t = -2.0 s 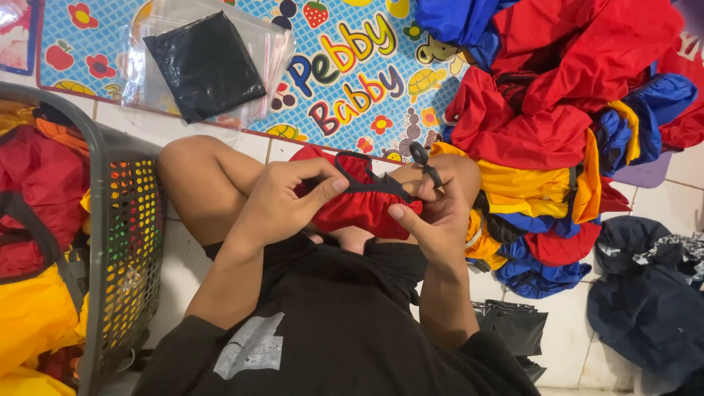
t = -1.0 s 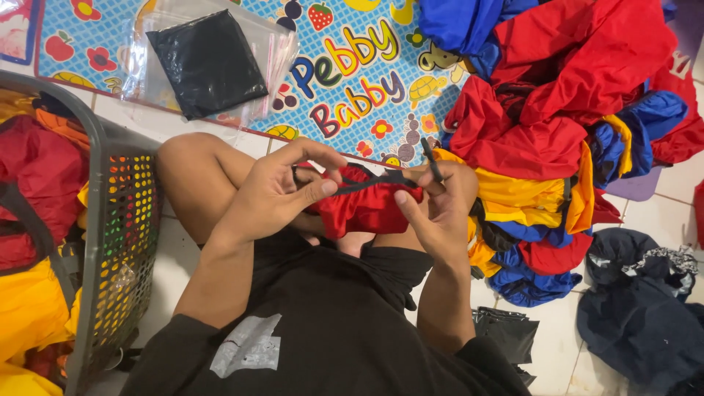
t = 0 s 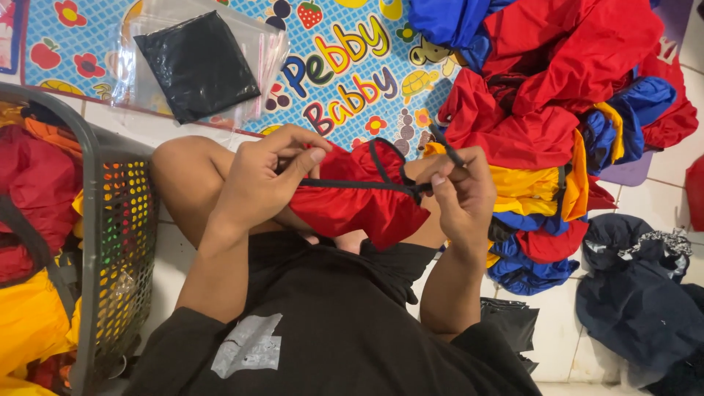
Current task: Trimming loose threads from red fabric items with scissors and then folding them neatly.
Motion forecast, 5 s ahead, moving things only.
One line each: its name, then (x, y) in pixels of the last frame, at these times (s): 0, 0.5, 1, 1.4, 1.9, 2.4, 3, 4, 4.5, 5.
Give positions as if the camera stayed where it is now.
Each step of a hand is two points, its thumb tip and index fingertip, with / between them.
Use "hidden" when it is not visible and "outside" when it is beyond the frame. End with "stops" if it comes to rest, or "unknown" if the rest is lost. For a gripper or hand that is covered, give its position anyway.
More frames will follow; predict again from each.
red fabric cover with black trim: (357, 196) (360, 185) (328, 178) (403, 185) (375, 184) (356, 188) (357, 186) (365, 189) (358, 182) (355, 182)
small black-handled scissors: (449, 148) (454, 150) (389, 150) (491, 146) (498, 148) (504, 152) (486, 157) (457, 144) (464, 148) (406, 155)
left hand: (321, 149)/(332, 144) (321, 158)/(331, 154) (355, 207)/(367, 180) (331, 182)/(352, 183) (316, 171)/(315, 194) (268, 149)/(256, 175) (294, 154)/(281, 184) (333, 181)/(343, 189) (336, 179)/(343, 189) (354, 188)/(360, 198)
right hand: (436, 174)/(443, 171) (443, 174)/(449, 173) (373, 192)/(391, 176) (465, 160)/(490, 173) (474, 161)/(496, 175) (482, 164)/(503, 179) (458, 169)/(484, 180) (422, 169)/(453, 170) (431, 172)/(460, 176) (390, 177)/(410, 178)

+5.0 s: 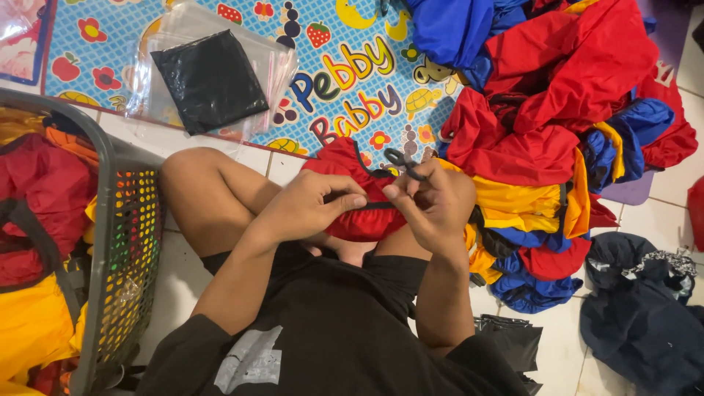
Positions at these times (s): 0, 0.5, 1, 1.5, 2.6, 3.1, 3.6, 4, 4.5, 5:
red fabric cover with black trim: (357, 192) (367, 194) (355, 192) (373, 193) (371, 202) (363, 204) (361, 186) (363, 192) (358, 192) (352, 197)
small black-handled scissors: (406, 166) (460, 165) (420, 154) (433, 147) (496, 165) (439, 154) (417, 169) (478, 161) (492, 166) (428, 158)
left hand: (356, 197)/(362, 208) (334, 196)/(340, 207) (348, 180)/(345, 196) (388, 201)/(387, 163) (323, 172)/(315, 203) (358, 189)/(359, 207) (333, 174)/(349, 146) (323, 180)/(327, 191) (300, 174)/(305, 191) (342, 185)/(345, 197)
right hand: (391, 187)/(410, 188) (434, 187)/(457, 194) (390, 185)/(412, 186) (420, 184)/(439, 181) (461, 187)/(492, 193) (404, 188)/(426, 181) (392, 199)/(415, 200) (453, 181)/(474, 190) (463, 181)/(490, 195) (400, 176)/(419, 181)

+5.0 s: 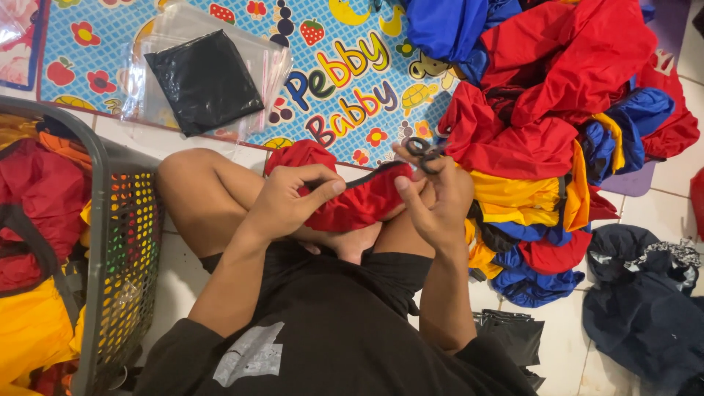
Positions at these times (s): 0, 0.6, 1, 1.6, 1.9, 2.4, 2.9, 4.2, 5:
red fabric cover with black trim: (350, 195) (362, 196) (369, 201) (332, 175) (356, 189) (358, 202) (349, 174) (359, 199) (346, 199)
small black-handled scissors: (425, 154) (448, 146) (485, 150) (400, 159) (397, 166) (408, 173) (423, 161) (450, 160) (398, 168)
left hand: (339, 183)/(342, 194) (348, 205)/(354, 209) (328, 195)/(332, 206) (371, 195)/(372, 197) (343, 154)/(357, 142) (358, 205)/(364, 210) (333, 179)/(327, 182) (328, 194)/(327, 218) (334, 172)/(344, 176)
right hand: (397, 173)/(416, 177) (422, 172)/(445, 174) (453, 173)/(476, 178) (390, 192)/(405, 186) (384, 192)/(404, 190) (395, 206)/(422, 202) (409, 188)/(427, 191) (426, 185)/(451, 190) (382, 199)/(400, 187)

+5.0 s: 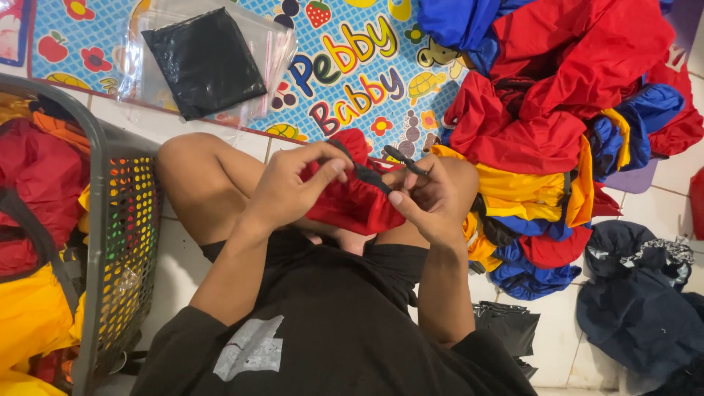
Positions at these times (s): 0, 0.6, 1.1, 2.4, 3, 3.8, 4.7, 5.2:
red fabric cover with black trim: (352, 192) (357, 170) (360, 196) (346, 172) (347, 191) (351, 204) (337, 229) (336, 231)
small black-handled scissors: (406, 162) (408, 165) (433, 162) (400, 161) (398, 146) (409, 200) (388, 218) (385, 216)
left hand: (341, 165)/(351, 170) (367, 191)/(377, 160) (354, 192)/(354, 154) (348, 156)/(343, 154) (350, 174)/(358, 178) (345, 188)/(352, 186) (353, 203)/(363, 209) (344, 203)/(355, 208)
right hand: (389, 194)/(408, 182) (390, 201)/(411, 195) (408, 186)/(432, 197) (366, 191)/(393, 183) (392, 169)/(381, 142) (393, 227)/(400, 207) (387, 238)/(406, 224) (384, 232)/(402, 222)

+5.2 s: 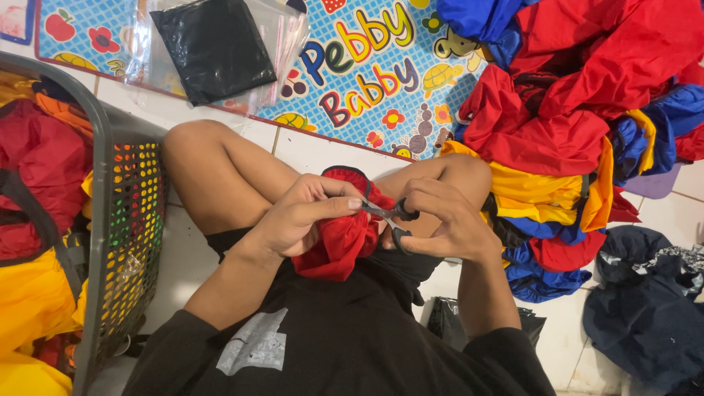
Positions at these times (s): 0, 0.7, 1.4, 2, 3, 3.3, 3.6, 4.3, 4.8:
red fabric cover with black trim: (341, 231) (353, 185) (343, 185) (318, 162) (351, 184) (355, 183) (347, 156) (346, 200) (363, 191)
small black-handled scissors: (393, 218) (419, 205) (413, 217) (401, 215) (421, 212) (452, 191) (449, 141) (408, 153) (436, 158)
left hand: (352, 202)/(362, 208) (356, 180)/(362, 175) (372, 203)/(370, 194) (372, 203)/(373, 197) (372, 203)/(375, 190) (362, 189)/(365, 149) (373, 196)/(369, 173) (352, 186)/(357, 152) (351, 198)/(361, 179)
right hand: (391, 234)/(409, 225) (407, 223)/(427, 214) (413, 237)/(434, 218) (405, 232)/(423, 216) (410, 221)/(425, 212) (425, 202)/(428, 179) (458, 168)/(438, 151) (374, 202)/(399, 177) (407, 200)/(424, 189)

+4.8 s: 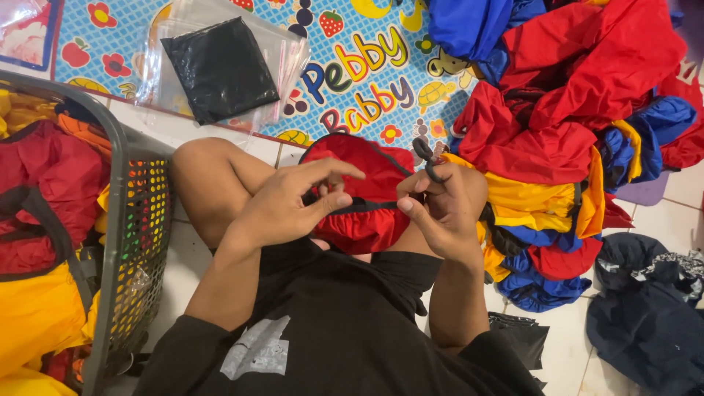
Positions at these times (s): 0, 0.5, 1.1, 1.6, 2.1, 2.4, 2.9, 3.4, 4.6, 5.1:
red fabric cover with black trim: (361, 192) (373, 196) (433, 183) (415, 155) (349, 141) (343, 158) (332, 132) (392, 164) (368, 154) (382, 154)
small black-handled scissors: (428, 160) (443, 151) (589, 168) (596, 168) (521, 154) (471, 195) (488, 178) (540, 148) (374, 139) (236, 76)
left hand: (349, 198)/(358, 180) (367, 181)/(373, 165) (377, 210)/(372, 200) (284, 139)/(297, 128) (171, 98)/(169, 75) (184, 94)/(204, 105) (168, 79)/(197, 75) (259, 192)/(262, 188) (317, 154)/(313, 148) (311, 160)/(311, 153)
right hand: (402, 200)/(418, 189) (406, 190)/(426, 172) (511, 167)/(553, 174) (533, 159)/(562, 170) (512, 161)/(518, 166) (465, 221)/(476, 207) (487, 213)/(493, 196) (526, 183)/(537, 182) (370, 143)/(368, 139) (241, 85)/(238, 81)

